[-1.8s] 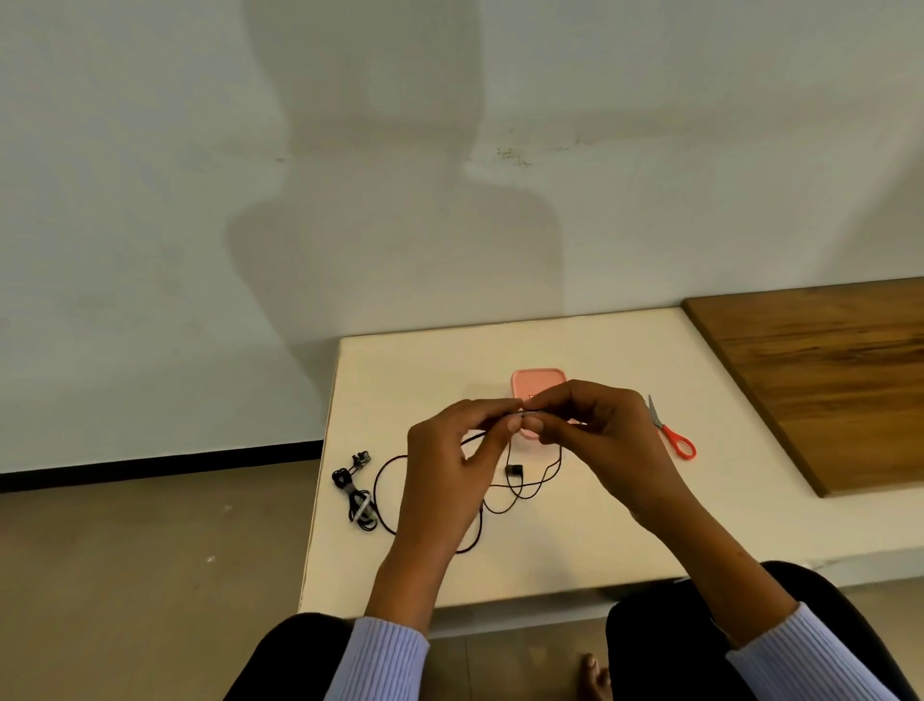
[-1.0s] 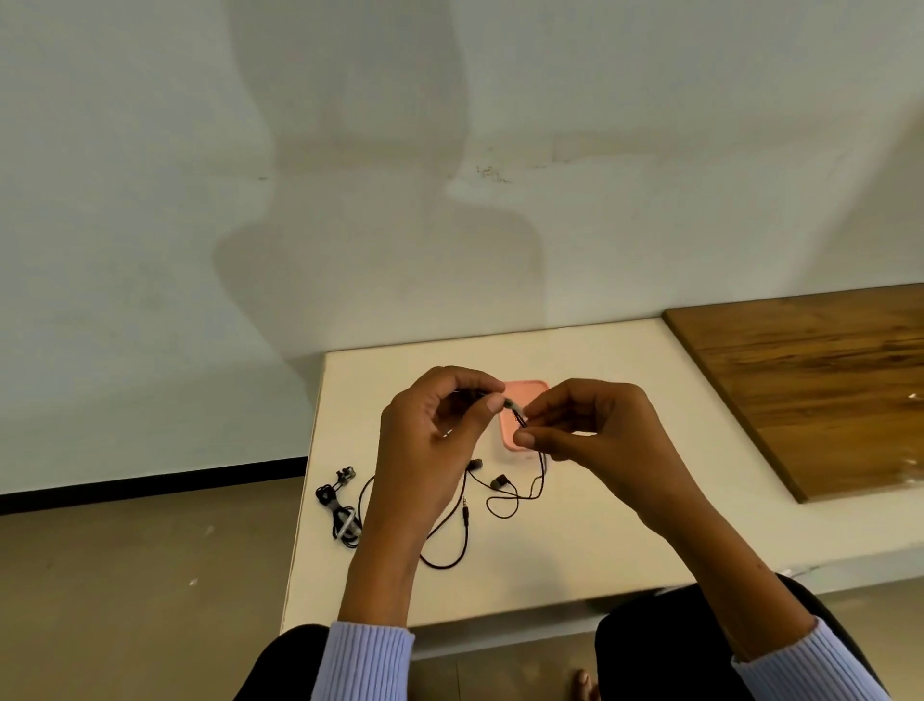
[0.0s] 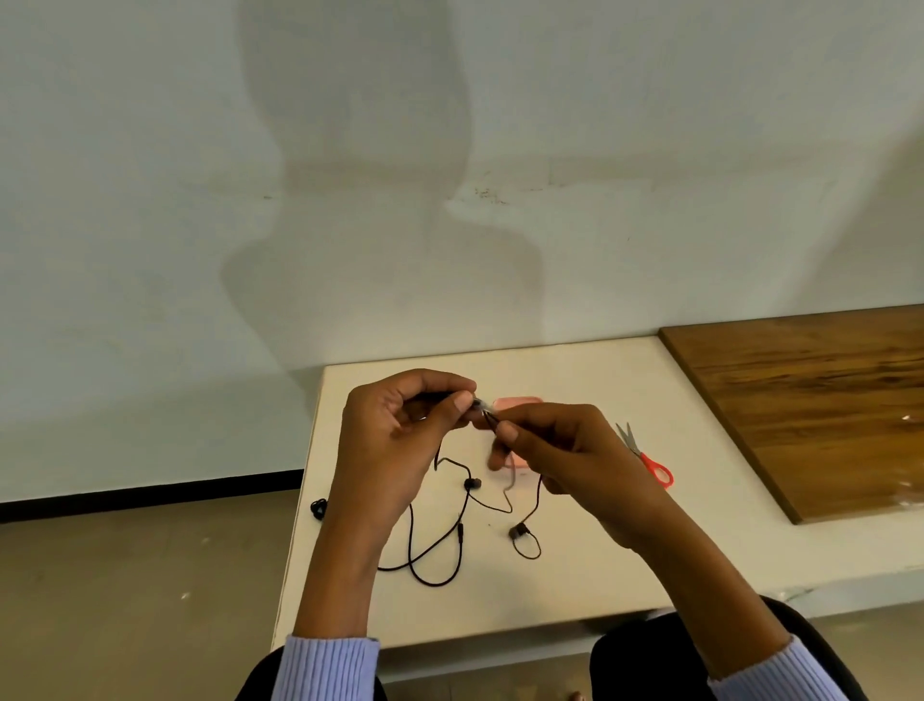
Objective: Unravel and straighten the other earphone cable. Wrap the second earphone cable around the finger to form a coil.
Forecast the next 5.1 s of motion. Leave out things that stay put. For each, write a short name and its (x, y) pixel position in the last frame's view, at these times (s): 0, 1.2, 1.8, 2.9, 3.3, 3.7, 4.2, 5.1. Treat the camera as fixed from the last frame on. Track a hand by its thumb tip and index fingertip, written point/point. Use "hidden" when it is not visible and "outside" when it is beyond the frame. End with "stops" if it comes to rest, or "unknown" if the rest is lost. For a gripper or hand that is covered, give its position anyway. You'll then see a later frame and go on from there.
black wired earphones: (471, 477) (493, 496) (460, 483) (471, 514) (462, 485) (457, 526) (449, 537) (448, 543)
left hand: (465, 396)/(473, 385) (486, 440)/(508, 426) (430, 437)/(436, 445) (499, 465)/(508, 475) (423, 434)/(429, 432) (431, 455)/(443, 434) (430, 474)/(441, 476) (424, 492)/(432, 495)
right hand: (499, 424)/(471, 419) (512, 452)/(513, 476) (539, 465)/(533, 478) (502, 472)/(498, 494) (543, 466)/(532, 479) (563, 466)/(558, 478) (514, 500)/(510, 474) (465, 525)/(472, 514)

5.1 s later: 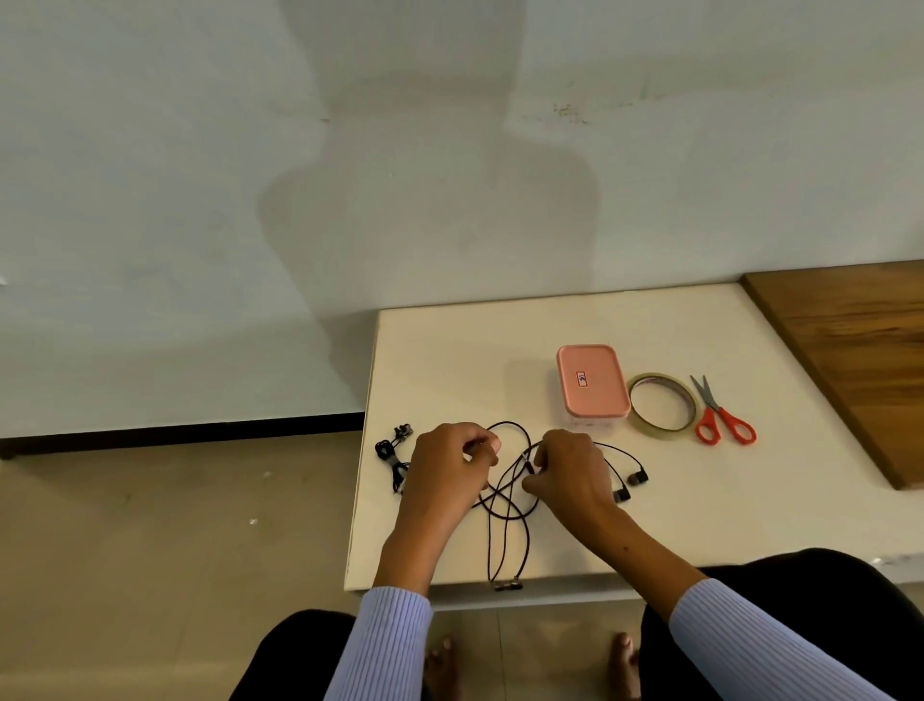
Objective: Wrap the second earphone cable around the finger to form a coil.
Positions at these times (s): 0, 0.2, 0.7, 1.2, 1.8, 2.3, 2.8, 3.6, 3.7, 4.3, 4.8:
black wired earphones: (513, 489) (522, 474) (559, 454) (563, 461) (531, 492) (539, 467) (543, 464) (538, 476) (539, 478) (549, 468) (554, 467)
left hand: (493, 437)/(501, 440) (492, 417)/(498, 419) (535, 421)/(542, 411) (541, 404)/(565, 428) (491, 384)/(461, 348) (519, 431)/(516, 382) (543, 450)/(562, 403) (498, 383)/(476, 350) (496, 386)/(462, 352) (535, 435)/(520, 388) (545, 461)/(561, 416)
right hand: (530, 472)/(537, 462) (553, 418)/(549, 405) (549, 414)/(544, 402) (550, 403)/(527, 389) (490, 445)/(483, 427) (534, 395)/(526, 392) (539, 382)/(530, 377) (502, 436)/(511, 466) (502, 439)/(502, 458) (533, 422)/(528, 420) (545, 396)/(537, 390)

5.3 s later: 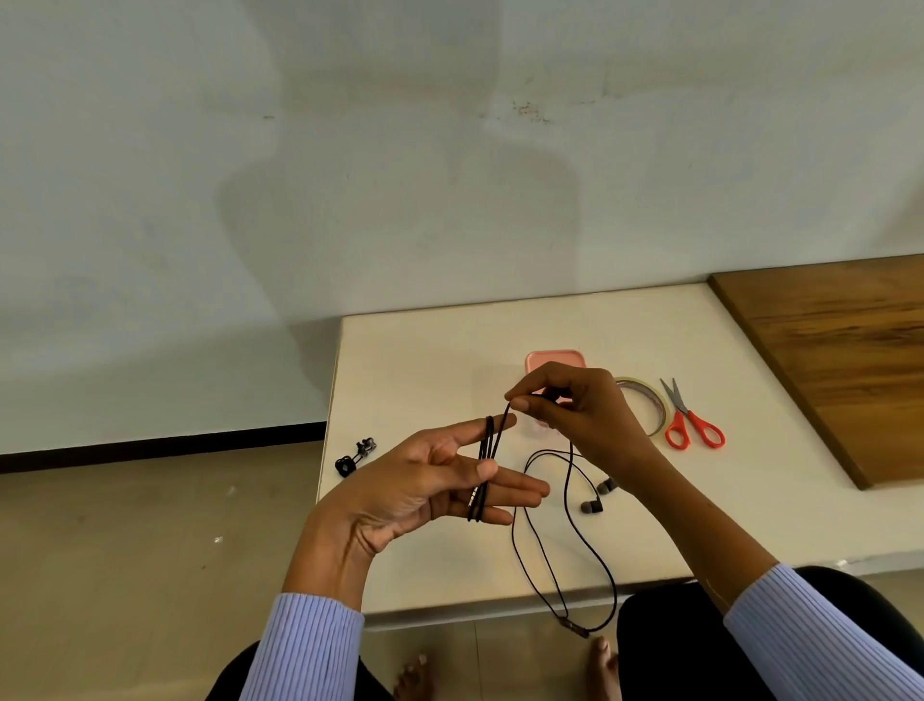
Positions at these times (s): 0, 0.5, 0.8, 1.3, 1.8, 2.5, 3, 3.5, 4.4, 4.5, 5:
black wired earphones: (505, 477) (496, 476) (464, 450) (493, 470) (495, 472) (451, 440) (486, 462) (509, 464) (447, 406) (445, 408) (500, 476)
left hand: (499, 466)/(525, 420) (497, 450)/(525, 406) (452, 392)/(426, 361) (494, 466)/(491, 416) (507, 470)/(535, 425) (470, 413)/(431, 375) (499, 463)/(509, 421) (519, 475)/(551, 427) (452, 395)/(448, 370) (456, 402)/(447, 376) (514, 487)/(528, 441)
right hand: (513, 400)/(506, 394) (504, 417)/(490, 414) (460, 460)/(453, 458) (501, 412)/(497, 402) (510, 404)/(502, 404) (475, 446)/(466, 434) (510, 433)/(501, 418) (522, 389)/(517, 380) (466, 452)/(462, 449) (469, 455)/(463, 450) (515, 405)/(507, 399)

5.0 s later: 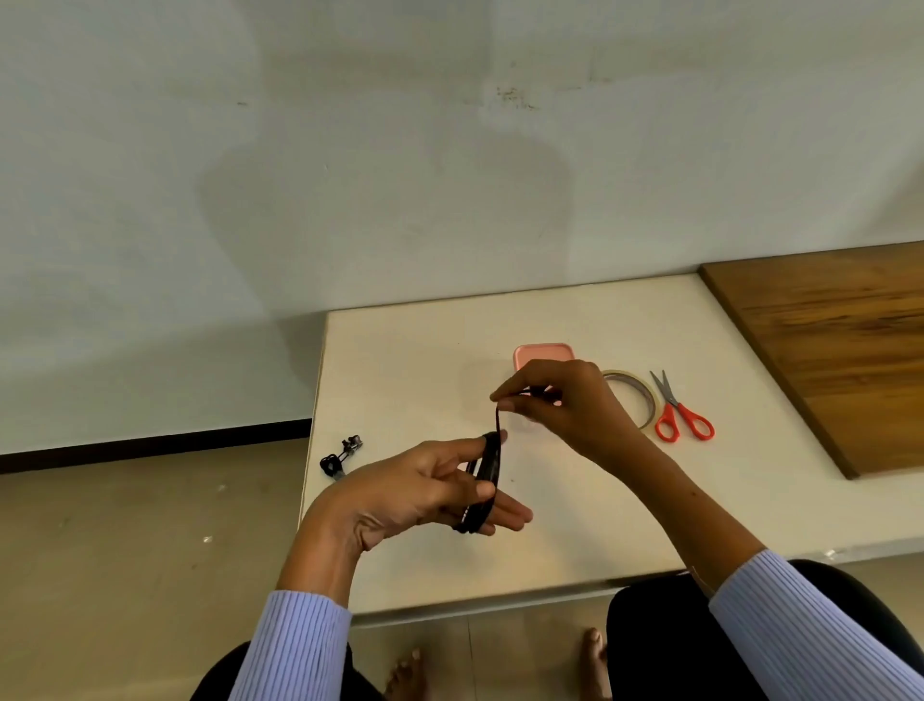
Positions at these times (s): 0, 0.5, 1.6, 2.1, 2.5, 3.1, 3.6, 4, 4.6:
black wired earphones: (485, 474) (461, 424) (469, 402) (471, 412) (480, 412) (467, 402) (479, 403) (470, 402) (488, 416)
left hand: (498, 486)/(514, 437) (469, 415)/(481, 375) (458, 405)/(473, 397) (468, 412)/(485, 404) (473, 419)/(497, 416) (467, 395)/(483, 388) (480, 397)/(490, 391) (471, 395)/(485, 391) (485, 403)/(505, 412)
right hand: (500, 401)/(493, 395) (493, 436)/(457, 435) (488, 398)/(486, 391) (483, 413)/(467, 402) (476, 426)/(466, 420) (480, 407)/(466, 389) (491, 404)/(476, 394) (481, 409)/(478, 397) (598, 397)/(597, 397)

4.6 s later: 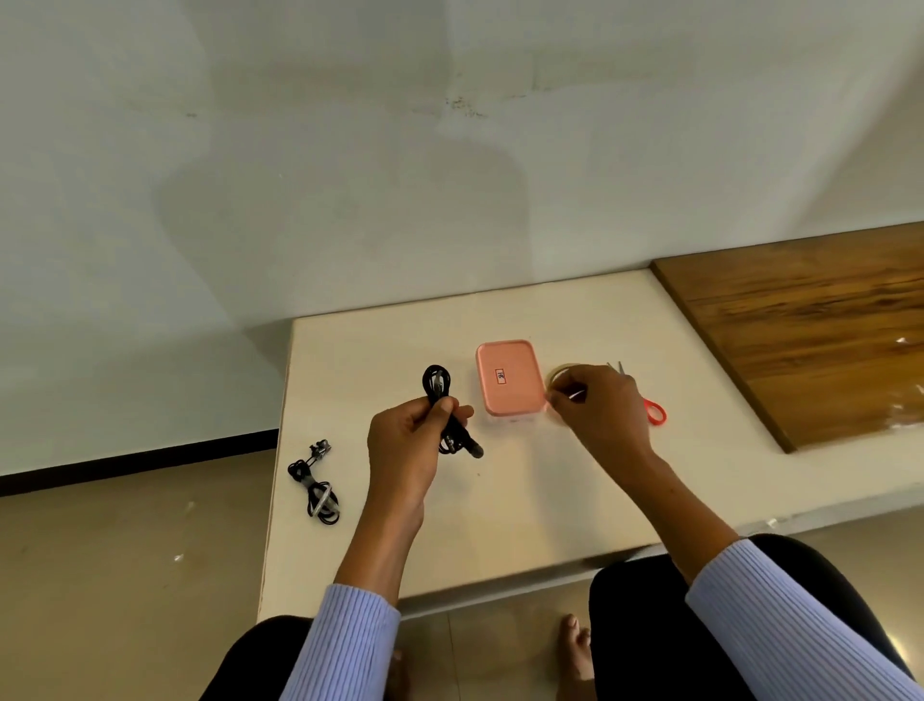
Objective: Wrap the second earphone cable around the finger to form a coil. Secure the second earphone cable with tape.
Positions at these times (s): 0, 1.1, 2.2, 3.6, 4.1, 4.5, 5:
black wired earphones: (448, 412) (457, 446) (456, 458) (456, 454) (447, 447) (432, 441) (423, 439)
roll of beige tape: (572, 387) (504, 442) (513, 480) (508, 463) (484, 464) (479, 462) (467, 462)
left hand: (445, 400)/(463, 408) (462, 435)/(485, 435) (462, 442)/(491, 451) (459, 441)/(483, 444) (450, 431)/(473, 433) (433, 427)/(449, 425) (422, 424)/(437, 421)
right hand: (553, 389)/(553, 389) (489, 481)/(487, 476) (522, 439)/(488, 400) (491, 419)/(495, 435) (480, 437)/(483, 481) (489, 443)/(467, 473) (481, 441)/(458, 477)

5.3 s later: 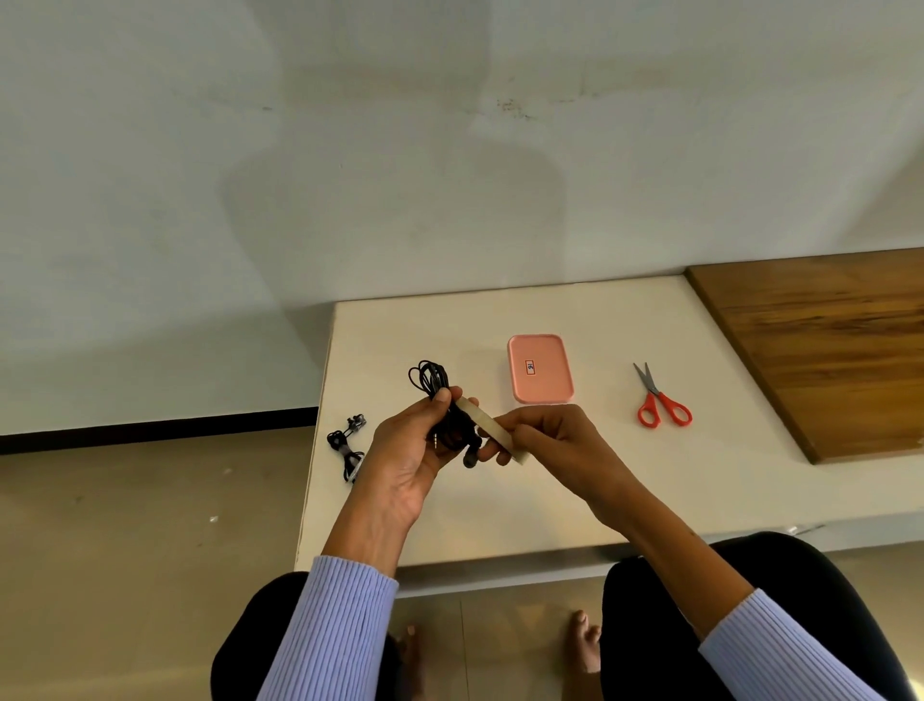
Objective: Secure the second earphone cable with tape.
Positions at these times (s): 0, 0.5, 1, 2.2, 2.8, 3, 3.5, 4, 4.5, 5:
black wired earphones: (446, 412) (443, 413) (440, 415) (463, 415) (461, 412) (453, 410) (444, 411) (445, 414) (440, 414) (478, 423)
left hand: (450, 394)/(464, 395) (445, 395)/(459, 396) (445, 396)/(458, 397) (467, 400)/(484, 401) (465, 397)/(478, 396) (459, 396)/(470, 394) (450, 397)/(461, 394) (453, 399)/(463, 398) (449, 399)/(458, 400) (484, 409)/(499, 405)
right hand: (511, 431)/(478, 440) (509, 427)/(478, 440) (506, 432)/(472, 437) (489, 416)/(484, 434) (513, 420)/(487, 438) (515, 427)/(483, 435) (504, 436)/(473, 433) (490, 418)/(476, 435) (499, 437)/(474, 435) (505, 420)/(500, 446)

